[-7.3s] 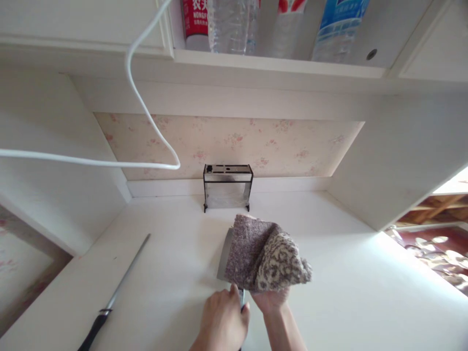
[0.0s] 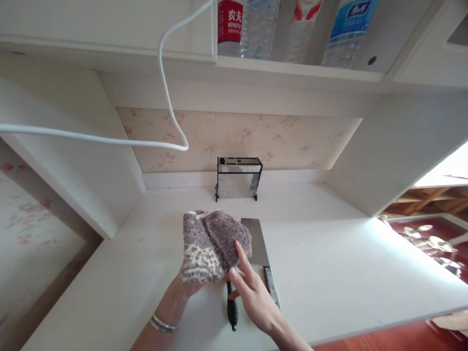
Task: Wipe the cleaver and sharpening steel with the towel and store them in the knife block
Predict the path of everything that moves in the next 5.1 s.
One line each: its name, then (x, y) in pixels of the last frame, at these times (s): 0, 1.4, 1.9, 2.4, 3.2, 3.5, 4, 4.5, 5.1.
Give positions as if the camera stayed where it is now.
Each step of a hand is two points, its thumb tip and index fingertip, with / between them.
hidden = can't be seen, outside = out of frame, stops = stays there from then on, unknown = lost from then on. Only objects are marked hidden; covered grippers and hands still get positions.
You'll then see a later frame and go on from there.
cleaver with dark handle: (259, 253) (259, 253) (259, 253) (260, 247) (270, 167) (274, 138) (273, 140) (264, 148) (257, 160)
gray-brown patterned towel: (214, 246) (311, 253) stops
left hand: (204, 246)/(209, 243) (223, 248)/(225, 247) (222, 247)/(224, 246) (221, 243)/(222, 242) (220, 239)/(221, 239) stops
right hand: (235, 270)/(237, 244) (323, 240)/(319, 232) (285, 285)/(266, 282) (282, 279)/(274, 277) unknown

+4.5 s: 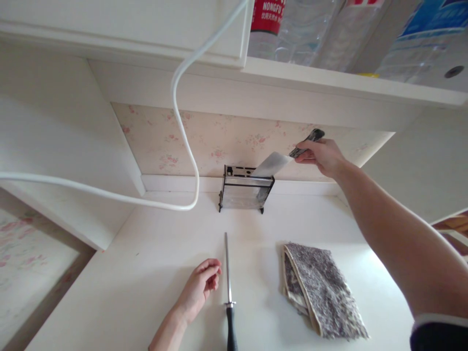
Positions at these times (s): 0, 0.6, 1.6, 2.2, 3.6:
cleaver with dark handle: (279, 162) (269, 174) stops
sharpening steel with black handle: (230, 294) (230, 294) hidden (240, 142) (250, 168)
right hand: (296, 145)/(297, 149) (264, 172)/(267, 172) (284, 240)/(279, 241) stops

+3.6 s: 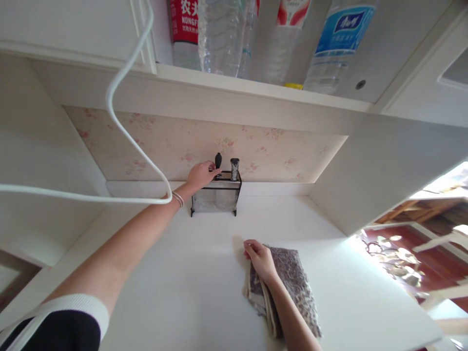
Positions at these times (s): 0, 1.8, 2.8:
sharpening steel with black handle: (218, 172) (268, 175) (268, 175)
metal and black knife block: (216, 194) hidden (254, 200)
right hand: (247, 244)/(244, 245) (244, 254)/(240, 254) (178, 275)/(176, 280)

